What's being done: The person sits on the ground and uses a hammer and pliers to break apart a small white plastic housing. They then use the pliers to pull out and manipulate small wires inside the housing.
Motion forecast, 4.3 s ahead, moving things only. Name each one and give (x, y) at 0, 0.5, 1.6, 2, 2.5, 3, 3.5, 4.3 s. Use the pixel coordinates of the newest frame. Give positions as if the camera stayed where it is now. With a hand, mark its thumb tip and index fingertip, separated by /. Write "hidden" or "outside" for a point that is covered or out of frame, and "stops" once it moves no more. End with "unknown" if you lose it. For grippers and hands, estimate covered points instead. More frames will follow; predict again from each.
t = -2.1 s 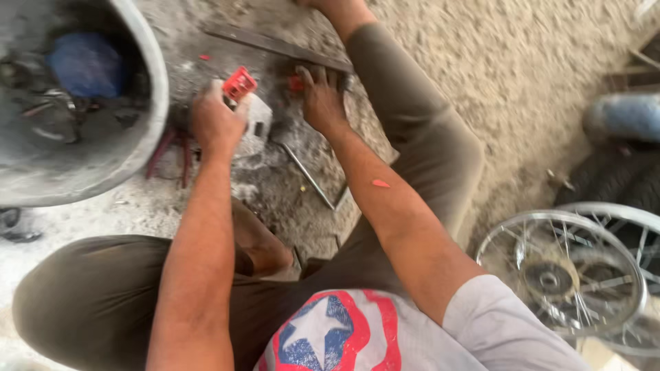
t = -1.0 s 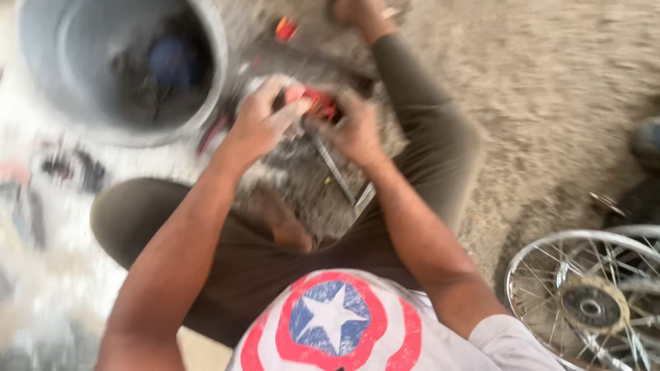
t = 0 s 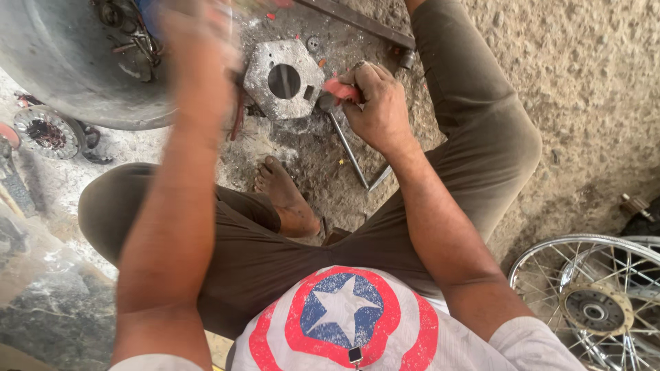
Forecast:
red plastic plug with wires: (341, 90) (290, 44) (319, 77) (315, 72) (337, 53) (316, 45) (297, 59) (306, 56)
metal hammer: (344, 142) (344, 142) (344, 142) (344, 142) (344, 142) (344, 142) (347, 143) (368, 116)
small red plastic sleeve: hidden (328, 33) (347, 71) (351, 81) (388, 101) (418, 118) (443, 132) (443, 132)
left hand: outside/(236, 0) (264, 9)/(293, 38) (319, 48)/(319, 75) (305, 40)/(318, 73) (342, 87)/(348, 65) (316, 61)/(316, 49) (292, 64)/(287, 51) (298, 66)/(291, 60)
right hand: (336, 96)/(354, 89) (351, 75)/(352, 69) (349, 82)/(348, 86) (337, 84)/(340, 90) (346, 75)/(339, 88) (334, 91)/(335, 92) (339, 127)/(354, 130) (359, 111)/(365, 115)

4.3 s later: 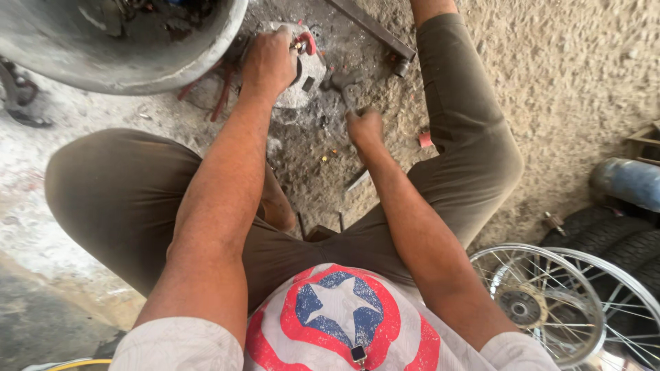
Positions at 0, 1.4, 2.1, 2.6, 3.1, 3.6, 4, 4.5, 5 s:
red plastic plug with wires: (304, 43) (313, 58) (312, 57) (306, 52) (305, 58) (302, 60) (327, 66) (321, 57) (328, 61)
metal hammer: (355, 115) (364, 68) (376, 80) (372, 70) (351, 77) (343, 91) (324, 119) stops
left hand: (294, 51)/(288, 43) (296, 55)/(293, 68) (296, 58)/(291, 64) (296, 63)/(292, 70) (306, 67)/(291, 63) (304, 72)/(293, 64) (326, 79)/(322, 87) (318, 68)/(323, 66) (333, 68)/(329, 72)
right hand: (345, 108)/(350, 113) (354, 82)/(349, 90) (358, 87)/(354, 99) (359, 78)/(353, 90) (343, 79)/(339, 94) (338, 99)/(338, 106) (346, 87)/(347, 55) (336, 73)/(343, 75) (342, 72)/(350, 70)

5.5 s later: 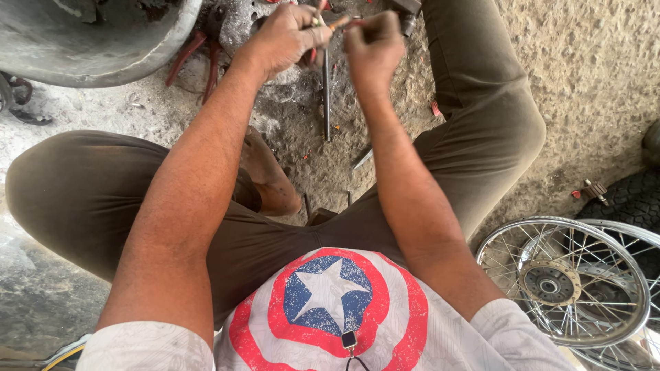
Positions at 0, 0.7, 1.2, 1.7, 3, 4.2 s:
red plastic plug with wires: (321, 23) (306, 11) (305, 10) (304, 18) hidden (295, 31)
left hand: (326, 30)/(323, 40) outside/(311, 6) outside (318, 31)/(314, 20) unknown
right hand: (359, 27)/(366, 29) (344, 17)/(347, 30) (334, 19)/(339, 35) (336, 17)/(338, 34) (295, 52)/(300, 49) (321, 13)/(317, 9)

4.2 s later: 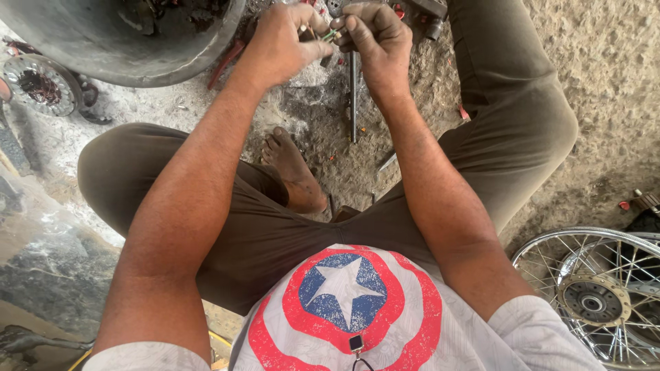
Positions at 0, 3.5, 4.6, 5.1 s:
red plastic plug with wires: (326, 36) (319, 17) (319, 26) (321, 25)
metal hammer: (353, 89) (380, 11) (370, 41) (394, 35)
left hand: (330, 48)/(321, 35) (304, 20)/(303, 12) (313, 29)/(305, 29) (308, 30)/(304, 28)
right hand: (350, 18)/(347, 15) (358, 25)/(360, 39) (353, 46)/(354, 52) (367, 37)/(372, 19)

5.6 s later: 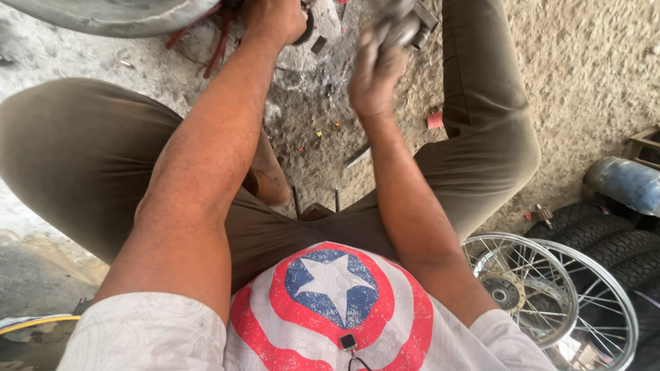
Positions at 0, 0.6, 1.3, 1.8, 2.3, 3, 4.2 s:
metal hammer: (386, 43) (368, 23) (341, 35) (362, 33) (372, 29) (334, 34) (359, 33)
right hand: (365, 33)/(361, 34) (356, 32)/(355, 48) (336, 46)/(337, 49) (349, 33)/(346, 41) (354, 34)/(348, 30) (334, 42)/(334, 53) (349, 37)/(355, 60)

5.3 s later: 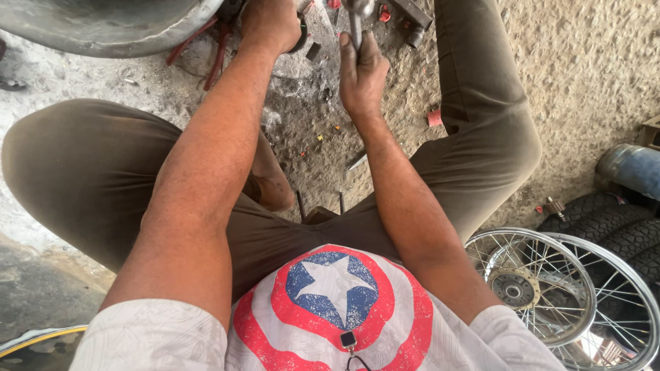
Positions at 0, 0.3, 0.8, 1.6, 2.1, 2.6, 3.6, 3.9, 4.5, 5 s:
red plastic plug with wires: (305, 7) (304, 12) (305, 11) (336, 34) (326, 47) (317, 60) (315, 69) (316, 73) (320, 65) hidden
metal hammer: (357, 31) (351, 31) (350, 40) (347, 105) stops
left hand: (288, 16)/(288, 5) (287, 22)/(283, 8) (285, 21)/(282, 0) (305, 52)/(311, 42) (289, 85)/(282, 79) (313, 72)/(298, 67) (307, 73)/(294, 74) (307, 76)/(295, 77) (298, 68)/(293, 60) (265, 47)/(265, 47)
right hand: (343, 34)/(339, 49) (343, 40)/(339, 50) (343, 51)/(343, 61) (351, 30)/(346, 63) (358, 59)/(360, 63) (328, 56)/(336, 78) (327, 68)/(330, 74) (337, 64)/(341, 76) (360, 42)/(367, 69) (355, 50)/(352, 53)

